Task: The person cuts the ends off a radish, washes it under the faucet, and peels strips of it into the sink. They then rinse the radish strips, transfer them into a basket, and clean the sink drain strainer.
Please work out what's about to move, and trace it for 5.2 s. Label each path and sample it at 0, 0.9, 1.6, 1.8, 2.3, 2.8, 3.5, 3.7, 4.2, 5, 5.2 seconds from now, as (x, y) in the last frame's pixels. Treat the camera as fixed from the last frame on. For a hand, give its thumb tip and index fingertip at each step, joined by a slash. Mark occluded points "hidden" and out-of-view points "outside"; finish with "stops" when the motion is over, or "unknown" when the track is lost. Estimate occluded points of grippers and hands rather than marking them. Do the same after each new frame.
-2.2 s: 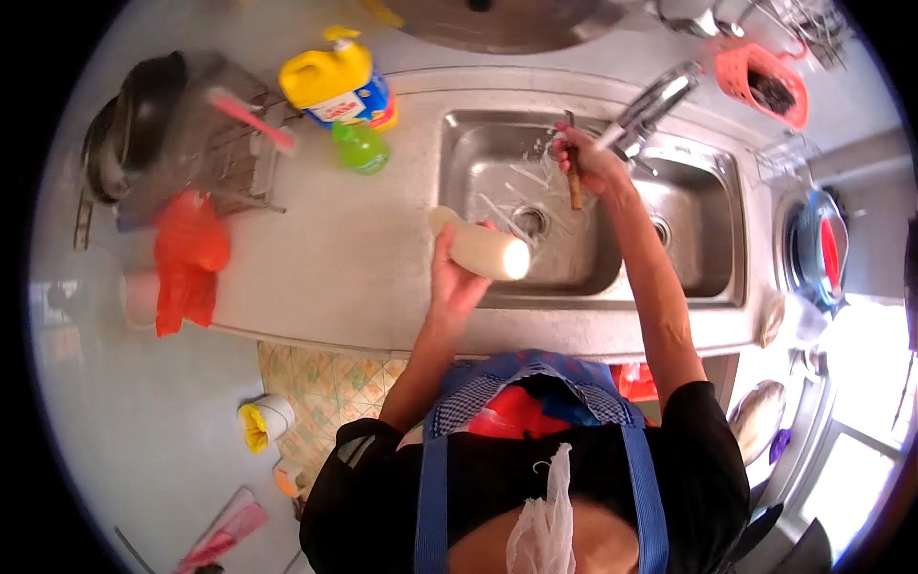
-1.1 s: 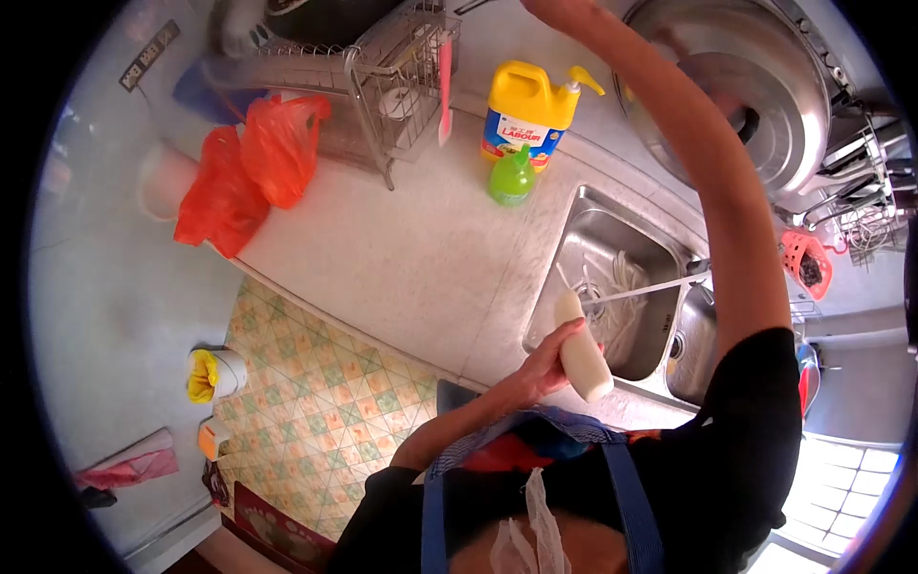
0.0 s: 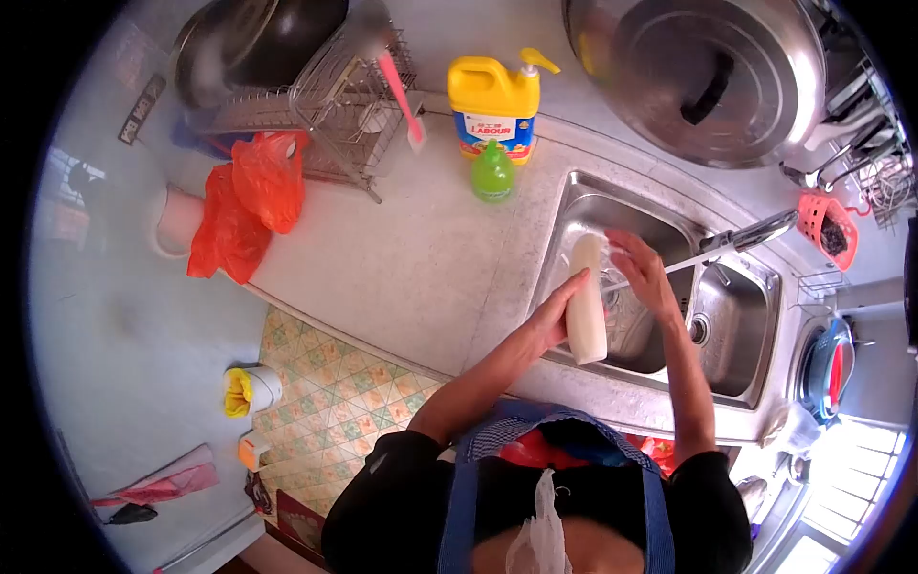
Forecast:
white peeled radish: (585, 301) (572, 332) (556, 319) (553, 318) (574, 297) (681, 299) (675, 309) (680, 312) (656, 302) (646, 303) (641, 302)
wooden-handled peeler: hidden hidden outside (381, 7) (416, 32) hidden hidden hidden hidden hidden hidden
left hand: (585, 270)/(598, 286) (573, 301)/(586, 319) (553, 290)/(570, 312) (551, 289)/(568, 310) (577, 271)/(588, 286) (693, 304)/(690, 284) (684, 256)/(681, 258) (680, 250)/(677, 255) (651, 324)/(651, 307) (651, 310)/(655, 313) (647, 319)/(640, 299)
right hand: (615, 255)/(611, 233) (413, 37)/(398, 16) outside outside (544, 151)/(549, 122) (702, 234)/(693, 231) (699, 326)/(706, 293) (715, 326)/(690, 310) (675, 269)/(668, 265) (668, 258)/(670, 251) (657, 271)/(674, 261)

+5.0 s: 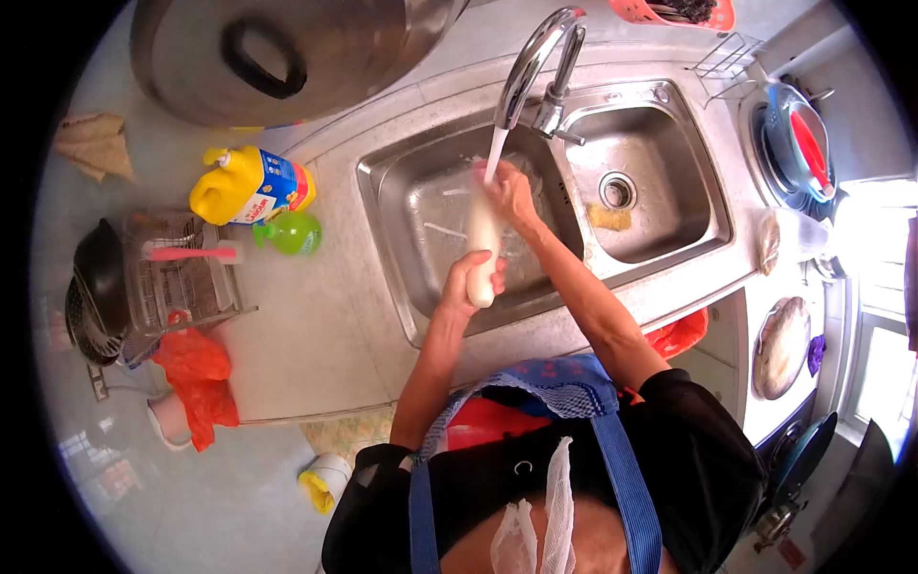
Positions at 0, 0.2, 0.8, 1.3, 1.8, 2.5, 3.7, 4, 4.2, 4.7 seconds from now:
white peeled radish: (483, 240) (482, 240) (504, 184) (496, 222) (473, 234) (540, 221) (527, 322) (555, 312) (593, 336) (754, 349)
left hand: (481, 251)/(499, 244) (498, 254)/(486, 234) (486, 195)/(500, 195) (477, 248)/(467, 202) (485, 251)/(484, 227) (521, 289)/(524, 280) (510, 336)/(503, 305) (514, 320)/(506, 292) (542, 347)/(540, 331) (482, 276)/(477, 269)
right hand: (481, 175)/(485, 162) (477, 198)/(493, 171) (511, 151)/(521, 139) (515, 172)/(504, 180) (471, 156)/(466, 158) (553, 183)/(550, 174) (601, 187)/(589, 180) (533, 290)/(533, 255) (581, 290)/(572, 269) (754, 317)/(748, 306)

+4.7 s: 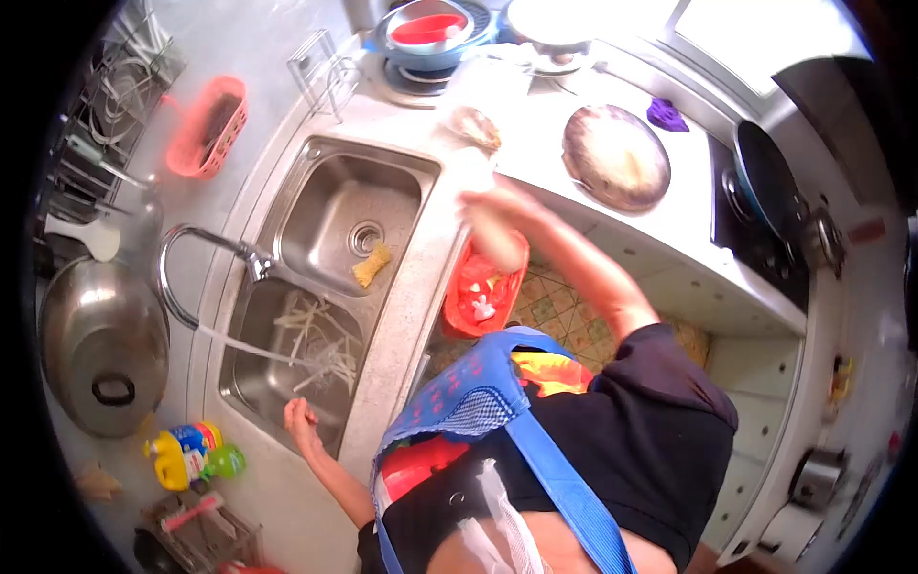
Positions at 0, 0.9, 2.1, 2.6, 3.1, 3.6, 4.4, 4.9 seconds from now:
white peeled radish: (488, 222) (617, 152) stops
bunch of radish peel strips: (318, 342) (318, 342) (340, 359) (367, 367) (373, 359) (374, 369) (370, 381) (371, 398)
left hand: (304, 396)/(301, 394) (294, 410)/(293, 409) (294, 424)/(295, 424) (315, 410)/(313, 410) (340, 381)/(321, 379) (360, 380)/(357, 363) (313, 418)/(307, 411) (313, 422)/(309, 415)
right hand: (460, 204)/(460, 200) (354, 239)/(351, 230) (307, 364)/(295, 342) (345, 352)/(339, 347) (365, 395)/(361, 392) (328, 355)/(332, 354) (372, 357)/(346, 367) (369, 392)/(361, 395)

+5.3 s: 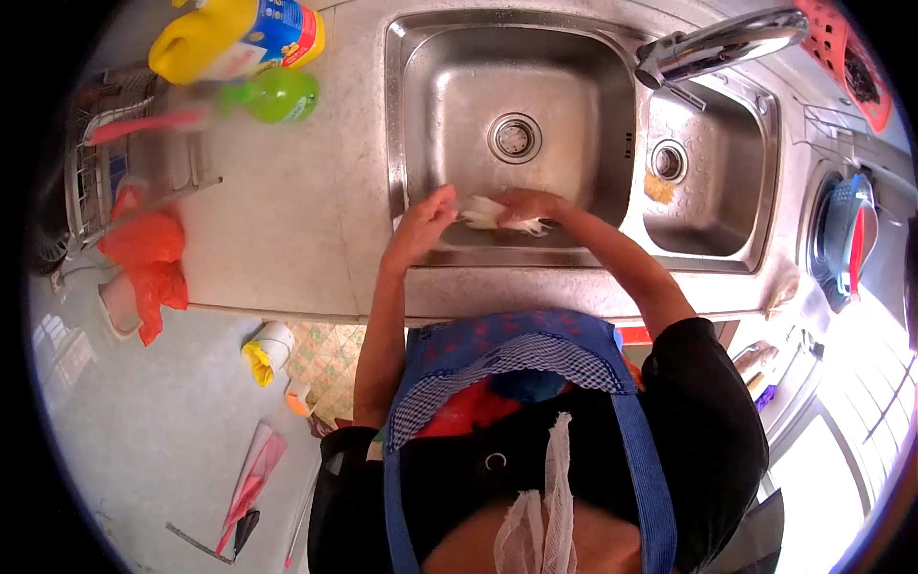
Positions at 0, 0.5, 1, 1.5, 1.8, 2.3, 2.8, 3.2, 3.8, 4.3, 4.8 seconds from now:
bunch of radish peel strips: (495, 215) (592, 218) (675, 373) (648, 318) (648, 318) (648, 318) (648, 318) hidden hidden hidden hidden
left hand: (453, 210)/(452, 188) (457, 223)/(459, 198) (487, 226)/(489, 200) (476, 229)/(476, 203) (479, 221)/(477, 196) (477, 221)/(476, 197) (472, 206)/(465, 199) (497, 189)/(491, 180) (525, 229)/(527, 229) (528, 235)/(529, 230) (536, 118)/(538, 119)
right hand: (501, 226)/(492, 212) (607, 267)/(591, 242) (684, 377)/(679, 365) (674, 325)/(675, 316) (665, 337)/(681, 337) (670, 337)/(670, 335) (684, 325)/(681, 317) (676, 279)/(672, 267) (684, 112)/(695, 90) (678, 108)/(681, 98) (550, 87)/(535, 90)

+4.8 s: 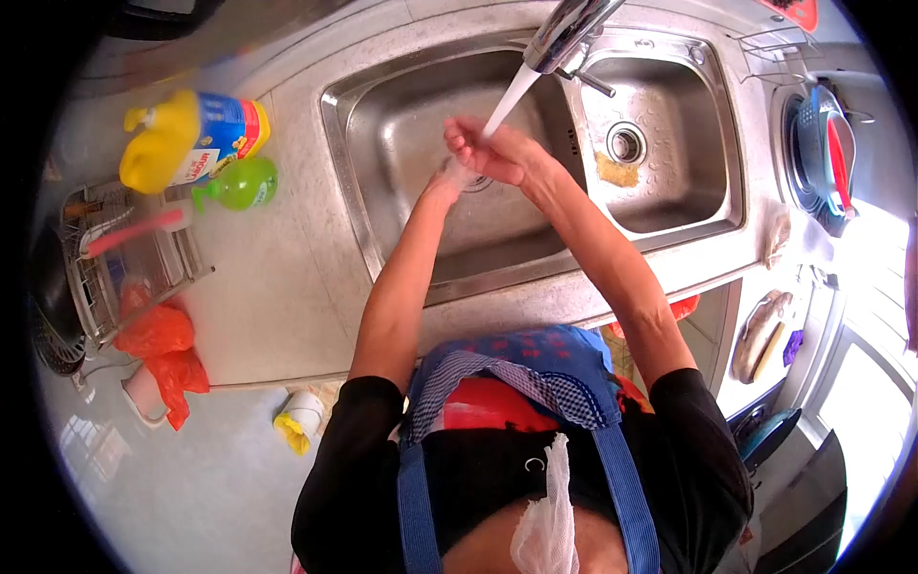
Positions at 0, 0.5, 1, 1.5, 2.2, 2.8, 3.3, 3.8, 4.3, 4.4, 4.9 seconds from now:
metal sink drain strainer: (475, 178) (475, 178) (475, 178) (475, 178) (475, 178) (475, 178) (475, 178) (475, 178) (472, 187) (483, 206) (521, 240)
chrome faucet lever: (595, 85) (595, 85) (595, 85) (595, 85) (597, 83) (613, 71) (610, 74) (615, 76) (604, 74) stops
left hand: (476, 144)/(481, 144) (481, 116)/(496, 112) (444, 110)/(464, 109) (471, 259)/(464, 255) (466, 168)/(465, 163) (439, 177)/(447, 169) (449, 183)/(451, 175) (463, 183)/(465, 173) (469, 186)/(473, 179) (478, 197)/(487, 186) (481, 247)/(489, 226)
right hand: (467, 114)/(454, 122) (538, 105)/(518, 104) (476, 108)/(458, 99) (510, 97)/(478, 100) (602, 89)/(602, 81) (611, 73)/(602, 72) (614, 79)/(605, 75) (609, 75)/(601, 73) (543, 176)/(556, 125) (513, 227)/(525, 161) (521, 269)/(543, 214)

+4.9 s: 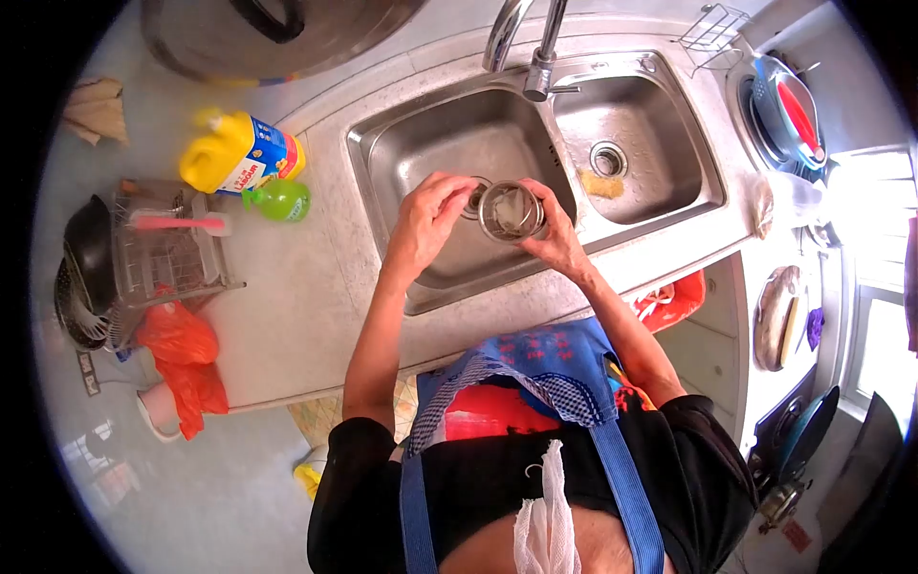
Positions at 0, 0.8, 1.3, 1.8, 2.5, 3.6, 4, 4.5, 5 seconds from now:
metal sink drain strainer: (509, 211) (528, 235) (524, 251) (521, 255) (590, 304) (731, 308) (708, 318) (715, 331) (717, 330)
left hand: (472, 200)/(478, 188) (490, 234)/(481, 233) (493, 254)/(493, 255) (489, 257)/(494, 257) (573, 290)/(591, 285) (559, 259)/(552, 239) (582, 266)/(577, 248) (680, 331)/(688, 317) (693, 342)/(713, 324)
right hand: (513, 237)/(522, 185) (532, 260)/(548, 208) (552, 266)/(539, 223) (549, 266)/(536, 225) (567, 327)/(591, 278) (709, 322)/(737, 305) (720, 320)/(708, 306) (731, 334)/(720, 310) (727, 336)/(722, 314)

